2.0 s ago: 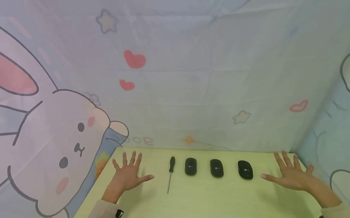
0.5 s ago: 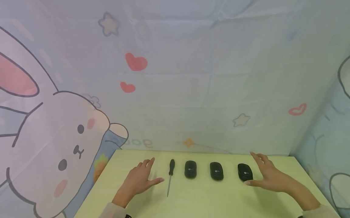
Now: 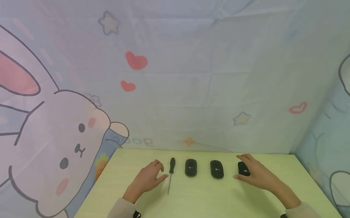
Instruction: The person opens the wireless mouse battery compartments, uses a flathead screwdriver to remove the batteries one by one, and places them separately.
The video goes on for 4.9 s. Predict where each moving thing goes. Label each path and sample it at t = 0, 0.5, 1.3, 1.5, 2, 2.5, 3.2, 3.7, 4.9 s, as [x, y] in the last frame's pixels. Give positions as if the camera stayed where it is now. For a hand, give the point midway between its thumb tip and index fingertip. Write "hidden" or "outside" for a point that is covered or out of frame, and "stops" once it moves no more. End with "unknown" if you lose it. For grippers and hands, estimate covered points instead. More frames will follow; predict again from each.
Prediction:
black wireless mouse: [191, 168] [191, 168] [191, 168] [191, 168] [191, 168] [191, 168] [191, 168] [190, 169] [195, 176]
left hand: [165, 170] [173, 167] [180, 168] [181, 167] [186, 167] [188, 166] [188, 166] [187, 165] [191, 165]
right hand: [230, 163] [222, 166] [206, 169] [201, 169] [192, 168] [191, 167] [190, 167] [189, 165] [195, 163]

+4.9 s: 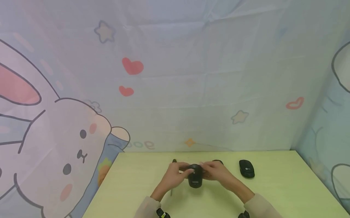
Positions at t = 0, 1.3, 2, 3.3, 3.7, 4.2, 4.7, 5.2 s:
black wireless mouse: [195, 176] [200, 184] [201, 185] [200, 184] [201, 187] [203, 189] stops
left hand: [192, 165] [195, 172] [198, 175] [197, 172] [199, 175] [201, 175] [200, 175] [197, 174]
right hand: [196, 163] [201, 177] [202, 178] [200, 178] [201, 181] [202, 183] stops

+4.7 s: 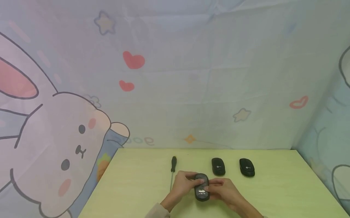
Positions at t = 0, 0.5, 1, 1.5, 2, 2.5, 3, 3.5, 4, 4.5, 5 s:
black wireless mouse: [202, 187] [203, 188] [203, 189] [203, 192] stops
black battery cover: [202, 177] [204, 178] [204, 178] [204, 175] [200, 173] [193, 170] [184, 167] [174, 163] [167, 161] [163, 161] [162, 160]
left hand: [200, 173] [196, 172] [197, 172] [196, 170] [192, 168] [185, 165] [177, 162] [168, 158] [162, 157] [158, 157] [158, 155]
right hand: [202, 181] [203, 182] [203, 183] [204, 185] stops

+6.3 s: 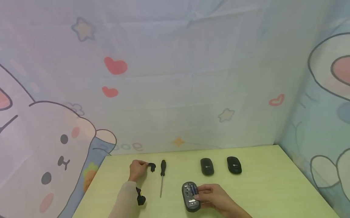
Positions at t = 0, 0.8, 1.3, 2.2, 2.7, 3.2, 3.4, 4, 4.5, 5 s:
black and yellow screwdriver: [162, 174] [162, 174] [162, 174] [162, 174] [162, 174] [165, 172] [166, 172] [167, 167] [166, 165] [166, 161]
left hand: [148, 160] [153, 155] [160, 156] [162, 159] [164, 160] [165, 160] [165, 161] [165, 164] [167, 156] [167, 148]

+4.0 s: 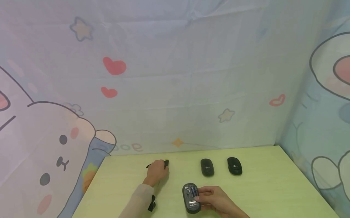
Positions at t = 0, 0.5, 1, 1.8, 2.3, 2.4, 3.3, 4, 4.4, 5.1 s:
black and yellow screwdriver: [166, 169] [165, 167] [165, 163] [170, 163] [172, 159] [173, 158] [184, 165] [187, 171] [191, 177] [190, 180]
left hand: [165, 164] [166, 156] [166, 148] [167, 147] [170, 142] [170, 141] [182, 149] [186, 159] [191, 169] [190, 173]

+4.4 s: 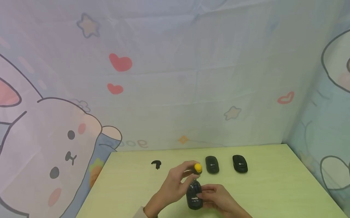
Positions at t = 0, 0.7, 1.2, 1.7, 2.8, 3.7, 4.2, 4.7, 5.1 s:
black wireless mouse: [194, 196] [195, 199] [195, 197] [194, 199] [194, 203] [195, 204] [198, 203] [202, 200] [202, 200]
black and yellow screwdriver: [196, 174] [195, 177] [195, 173] [190, 170] [185, 165] [182, 168] [178, 160] [173, 166] [172, 168]
left hand: [196, 166] [195, 170] [194, 164] [189, 158] [180, 146] [176, 149] [172, 143] [169, 149] [170, 151]
right hand: [195, 187] [195, 189] [196, 189] [195, 191] [194, 194] [194, 195] [199, 194] [202, 192] [202, 191]

